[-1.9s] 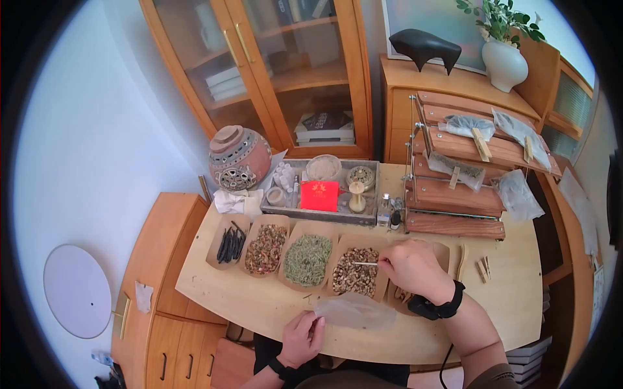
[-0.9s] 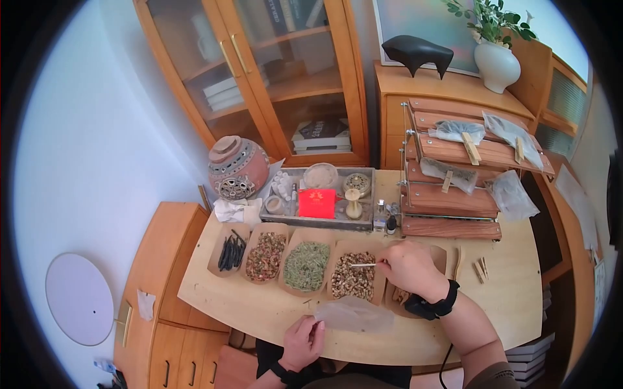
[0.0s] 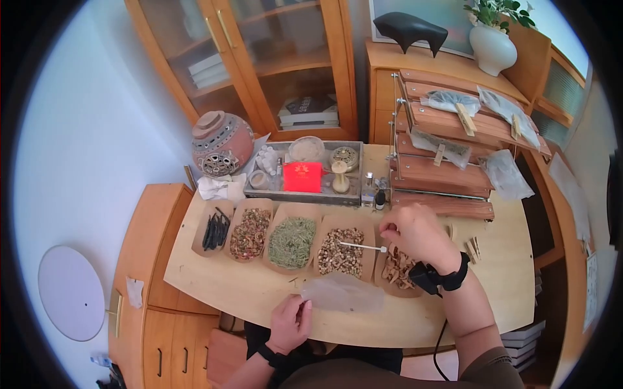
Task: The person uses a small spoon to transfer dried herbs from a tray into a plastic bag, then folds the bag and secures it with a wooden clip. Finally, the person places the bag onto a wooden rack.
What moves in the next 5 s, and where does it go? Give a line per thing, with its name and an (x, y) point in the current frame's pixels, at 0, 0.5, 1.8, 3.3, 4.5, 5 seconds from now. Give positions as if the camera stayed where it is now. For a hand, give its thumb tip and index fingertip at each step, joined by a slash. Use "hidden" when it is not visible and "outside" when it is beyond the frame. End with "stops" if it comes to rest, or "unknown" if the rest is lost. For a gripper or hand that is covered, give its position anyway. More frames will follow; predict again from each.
small white spoon: (364, 247) (364, 246) (369, 253) (371, 258) (355, 249) (361, 248)
right hand: (388, 232)/(387, 232) (380, 250)/(378, 244) (384, 247)/(383, 247) (389, 253)/(389, 252) (379, 247)/(373, 248) (385, 245)/(379, 247)

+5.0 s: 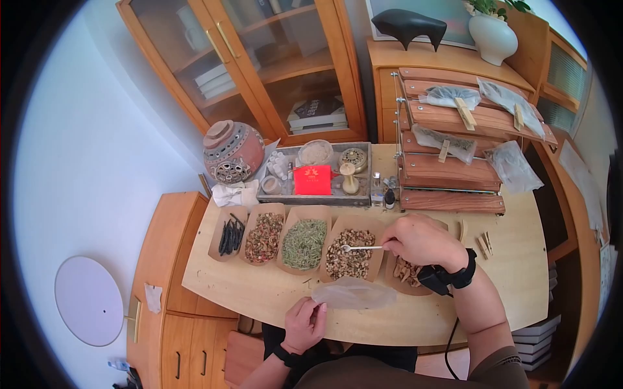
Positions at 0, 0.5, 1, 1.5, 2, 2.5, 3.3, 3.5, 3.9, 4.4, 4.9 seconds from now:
small white spoon: (369, 248) (368, 251) (373, 237) (382, 242) (363, 253) (381, 259) (360, 289) (367, 279) (371, 262) (369, 254) (379, 268)
translucent plastic bag: (354, 294) (354, 294) (354, 304) (359, 316) (340, 317) (341, 296) (344, 296) (345, 297) (347, 302) stops
right hand: (393, 244)/(388, 246) (390, 247)/(387, 247) (393, 233)/(393, 235) (399, 240)/(400, 241) (382, 255)/(381, 257) (399, 263)/(397, 265) (393, 294)/(388, 287) (400, 285)/(393, 279) (385, 262)/(387, 263) (388, 257)/(386, 259) (403, 272)/(400, 272)

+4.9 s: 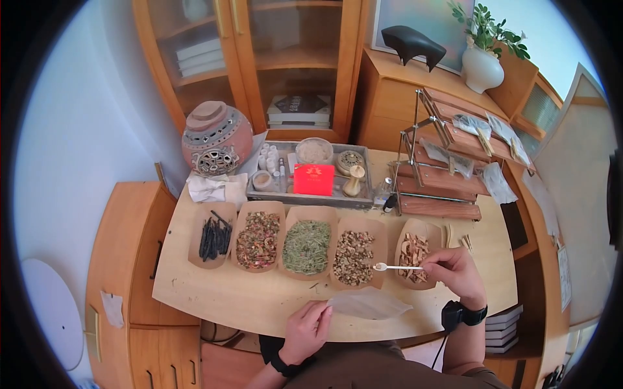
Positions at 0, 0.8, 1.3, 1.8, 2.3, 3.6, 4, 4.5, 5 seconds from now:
small white spoon: (400, 267) (387, 269) (393, 265) (401, 265) (400, 292) (387, 258) (404, 292) (404, 268) (372, 267)
right hand: (424, 269)/(420, 269) (409, 268)/(405, 266) (415, 259)/(411, 258) (425, 267)/(422, 266) (434, 293)/(431, 290) (406, 257)/(403, 259) (432, 287)/(429, 284) (432, 275)/(429, 269) (389, 272)/(389, 269)

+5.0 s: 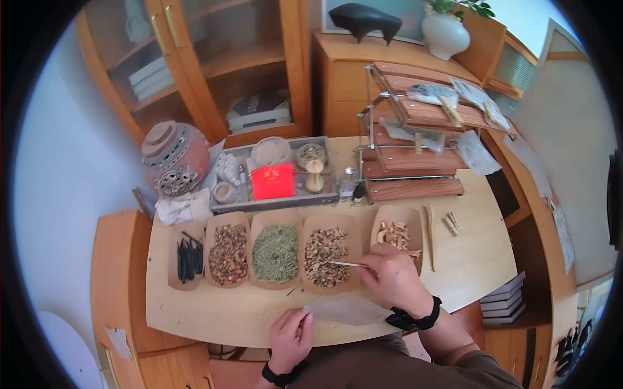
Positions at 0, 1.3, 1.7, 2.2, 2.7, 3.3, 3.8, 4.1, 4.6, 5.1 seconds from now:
translucent plastic bag: (347, 310) (355, 328) (352, 334) (348, 286) (371, 296) (371, 292) (376, 333) (365, 331) (345, 336) (358, 336)
left hand: (311, 317)/(310, 313) (322, 331)/(322, 323) (320, 337)/(327, 323) (374, 328)/(372, 309) (353, 316)/(364, 302) (338, 317)/(341, 297) (348, 324)/(353, 319) (339, 317)/(341, 312) (317, 315)/(332, 310) (330, 314)/(335, 311)
right hand: (363, 270)/(363, 266) (379, 323)/(366, 314) (367, 332)/(360, 320) (359, 338)/(365, 301) (394, 308)/(390, 300) (395, 303)/(389, 289) (385, 322)/(372, 293) (372, 316)/(356, 298) (375, 332)/(347, 336) (379, 319)/(362, 321)

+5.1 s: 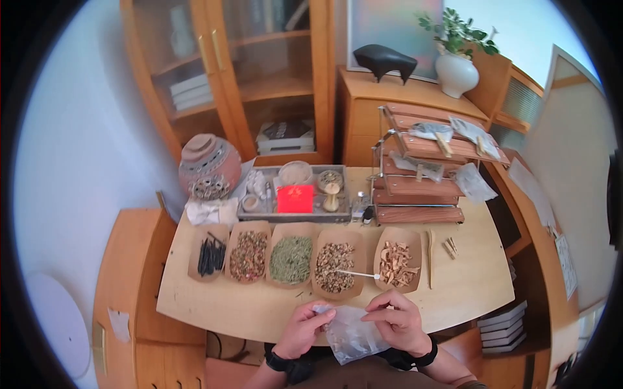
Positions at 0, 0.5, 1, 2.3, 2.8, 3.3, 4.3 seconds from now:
translucent plastic bag: (354, 333) (357, 338) (368, 341) (354, 320) (354, 327) (350, 325) (361, 319)
left hand: (332, 312)/(337, 311) (328, 312)/(333, 312) (348, 327)/(350, 330) (346, 312)/(354, 309) (338, 316)/(351, 313) (337, 315)/(349, 306) (357, 324)/(357, 315)
right hand: (375, 319)/(359, 316) (374, 319)/(359, 320) (372, 317)/(359, 316) (372, 317)/(369, 311) (383, 322)/(368, 320) (375, 331)/(361, 323) (369, 321)/(368, 307)

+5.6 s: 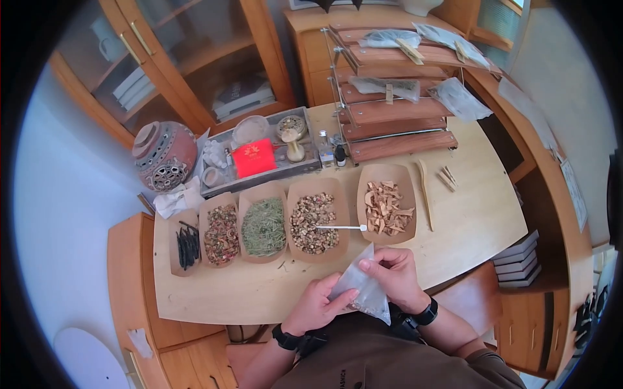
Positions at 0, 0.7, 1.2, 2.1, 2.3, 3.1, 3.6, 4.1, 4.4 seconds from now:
translucent plastic bag: (363, 289) (349, 286) (354, 285) (356, 288) (361, 296) (358, 290) (356, 288) (349, 282) (347, 280)
left hand: (356, 294)/(356, 285) (342, 285)/(346, 281) (343, 279)/(345, 282) (360, 290)/(348, 288) (364, 295)/(354, 291) (360, 294)/(349, 290) (353, 290)/(345, 289) (345, 283)/(341, 282) (342, 281)/(337, 283)
right hand: (358, 271)/(358, 265) (369, 282)/(354, 286) (358, 288)/(349, 270) (360, 283)/(355, 278) (362, 282)/(360, 279) (360, 282)/(357, 278) (357, 284)/(354, 276) (354, 288)/(353, 266) (351, 289)/(353, 270)

